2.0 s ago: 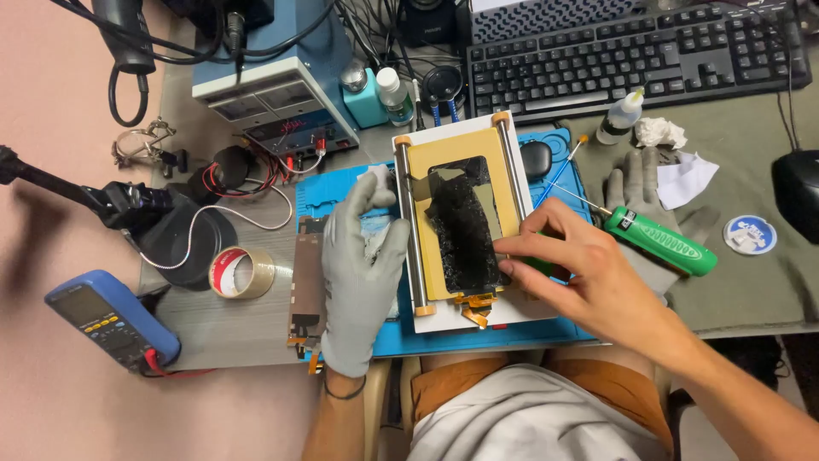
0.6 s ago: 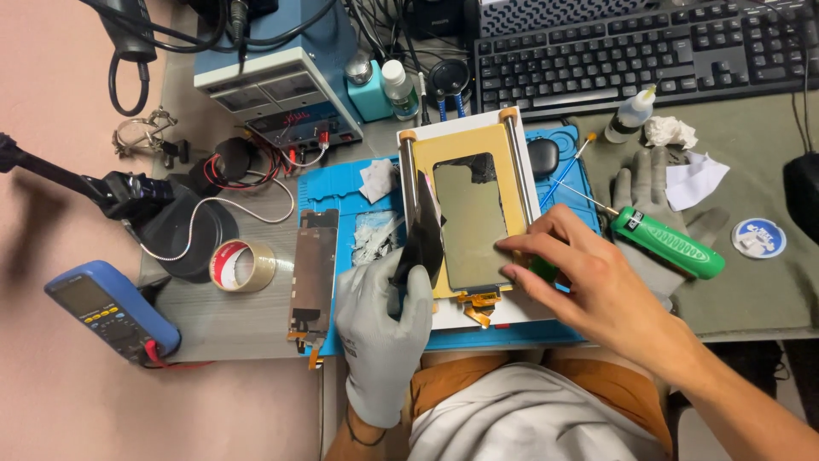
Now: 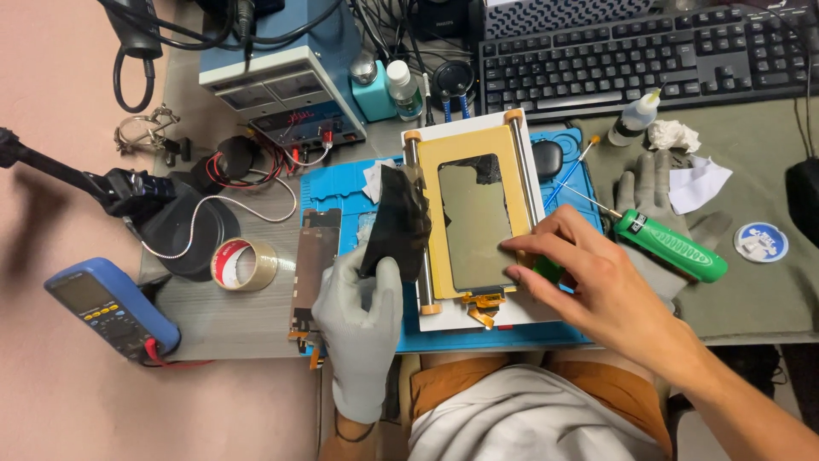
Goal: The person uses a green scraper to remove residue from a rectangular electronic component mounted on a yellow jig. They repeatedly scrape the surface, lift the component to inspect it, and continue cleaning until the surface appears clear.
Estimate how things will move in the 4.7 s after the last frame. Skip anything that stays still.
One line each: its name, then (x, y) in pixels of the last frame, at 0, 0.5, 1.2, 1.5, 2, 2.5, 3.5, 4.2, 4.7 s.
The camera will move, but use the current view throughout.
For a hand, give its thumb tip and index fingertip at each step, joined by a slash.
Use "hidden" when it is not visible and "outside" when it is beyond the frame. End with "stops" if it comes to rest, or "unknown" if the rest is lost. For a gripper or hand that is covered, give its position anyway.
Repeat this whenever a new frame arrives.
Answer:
black display film sheet: (398, 224) (373, 214) (371, 231) (374, 244) (371, 245) (375, 254) (347, 253) stops
green razor scraper: (548, 269) (548, 269) (548, 269) (548, 269) (548, 269) (548, 269) (445, 242) (393, 234) (387, 235)
left hand: (381, 266)/(379, 244) (358, 245)/(359, 234) (374, 267)/(358, 242) (379, 278)/(361, 254) (353, 267)/(353, 257) (378, 266)/(362, 241) (439, 256)/(419, 216) (448, 264)/(422, 219) (446, 260)/(421, 217)
right hand: (515, 275)/(502, 245) (529, 270)/(520, 244) (537, 268)/(530, 245) (539, 268)/(531, 245) (545, 266)/(538, 242) (560, 248)/(553, 257) (525, 259)/(520, 256) (486, 249)/(469, 238) (477, 257)/(461, 237)

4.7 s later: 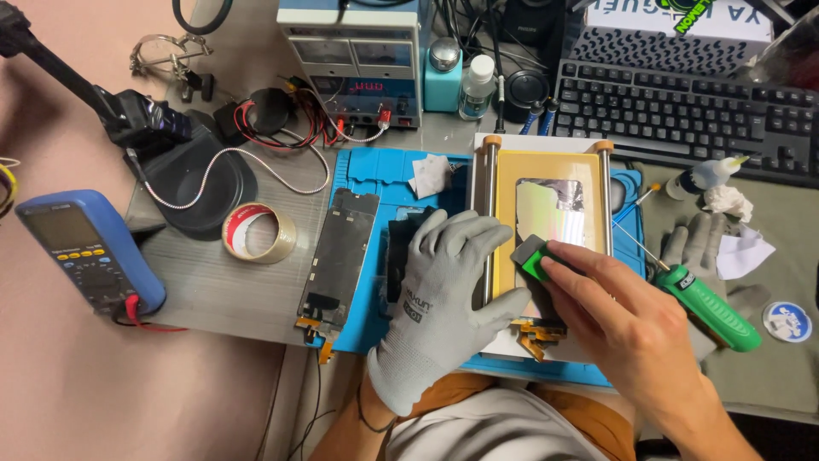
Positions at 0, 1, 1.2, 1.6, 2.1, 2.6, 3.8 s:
right hand: (555, 287)/(546, 263) (562, 289)/(546, 265) (561, 294)/(547, 269) (562, 298)/(541, 270) (554, 291)/(541, 266) (550, 291)/(541, 269) (550, 293)/(548, 280)

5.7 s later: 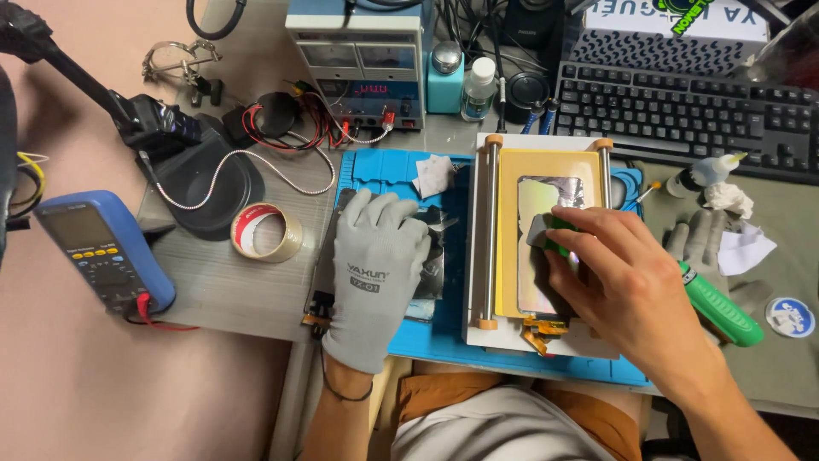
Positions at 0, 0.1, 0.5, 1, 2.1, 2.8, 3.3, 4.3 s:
dropper bottle with yellow tip: (704, 174) (704, 174) (704, 174) (704, 174) (704, 174) (704, 174) (704, 174) (701, 206)
left hand: (408, 230)/(412, 220) (424, 226)/(432, 227) (527, 282)/(513, 219) (525, 282)/(517, 220) (525, 279)/(517, 220) (525, 281)/(514, 216) (525, 281)/(521, 224) (528, 284)/(507, 206)
right hand: (553, 261)/(553, 238) (548, 258)/(549, 237) (546, 253)/(540, 233) (542, 258)/(537, 237) (542, 259)/(536, 236) (574, 247)/(568, 223) (670, 206)/(751, 157) (702, 215)/(701, 197)

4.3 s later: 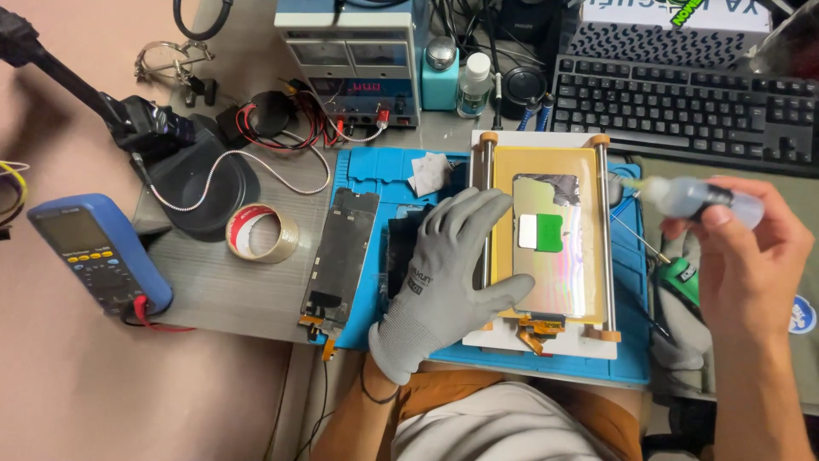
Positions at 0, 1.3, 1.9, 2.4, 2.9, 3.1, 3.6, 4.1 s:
dropper bottle with yellow tip: (701, 201) (672, 214) (702, 174) stops
right hand: (703, 210)/(703, 192) (678, 238)/(704, 208) (682, 188)/(736, 157) (563, 269)/(563, 232) (554, 260)/(549, 237) (548, 258)/(542, 233) (542, 249)/(538, 228) (542, 246)/(534, 225)

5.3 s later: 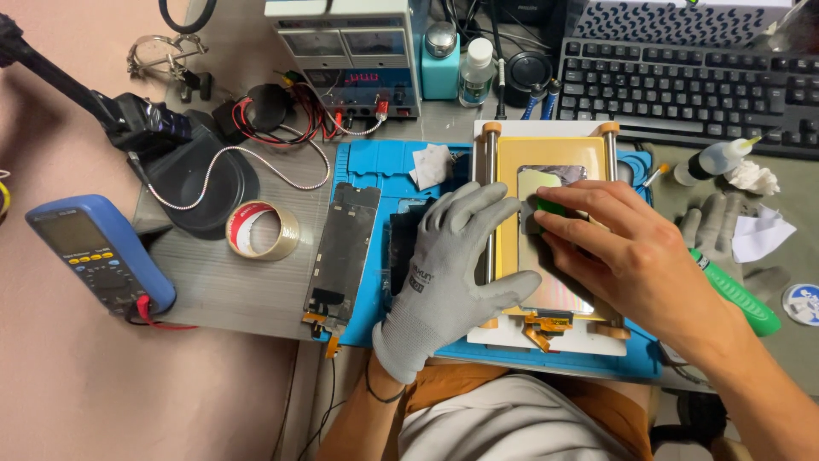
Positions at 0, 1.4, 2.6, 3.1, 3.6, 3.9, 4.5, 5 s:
green razor scraper: (541, 211) (540, 209) (561, 220) (557, 226) (534, 234) (557, 222) (585, 217) (567, 230)
left hand: (533, 278)/(514, 205) (533, 278)/(513, 202) (535, 277)/(513, 202) (513, 251)/(507, 200) (466, 232)/(467, 244) (420, 221)/(436, 219) (399, 221)/(403, 239) (421, 216)/(423, 228)
right hand: (549, 239)/(536, 215) (552, 243)/(537, 215) (574, 222)/(565, 209) (573, 236)/(570, 206) (556, 247)/(550, 222) (562, 256)/(577, 204) (587, 253)/(606, 197) (576, 258)/(573, 233)

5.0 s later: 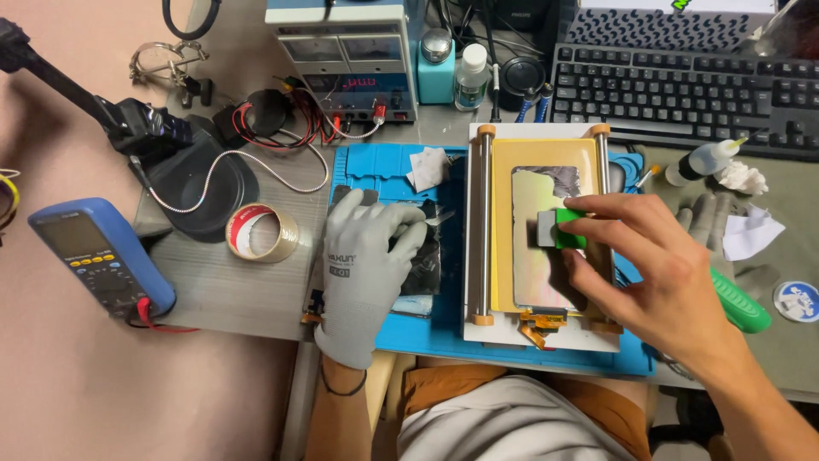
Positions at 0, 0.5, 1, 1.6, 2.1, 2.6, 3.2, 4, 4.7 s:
green razor scraper: (561, 229) (536, 225) (534, 224) stops
left hand: (418, 217)/(420, 229) (470, 230)/(477, 202) (525, 274)/(505, 211) (527, 275)/(507, 211) (526, 274)/(518, 211) stops
right hand: (569, 256)/(566, 231) (544, 253)/(539, 228) (543, 251)/(536, 227) (542, 248)/(534, 224) (543, 248)/(535, 224) (545, 246)/(533, 222) (544, 246)/(532, 224) (550, 239)/(534, 232) (555, 241)/(533, 231)

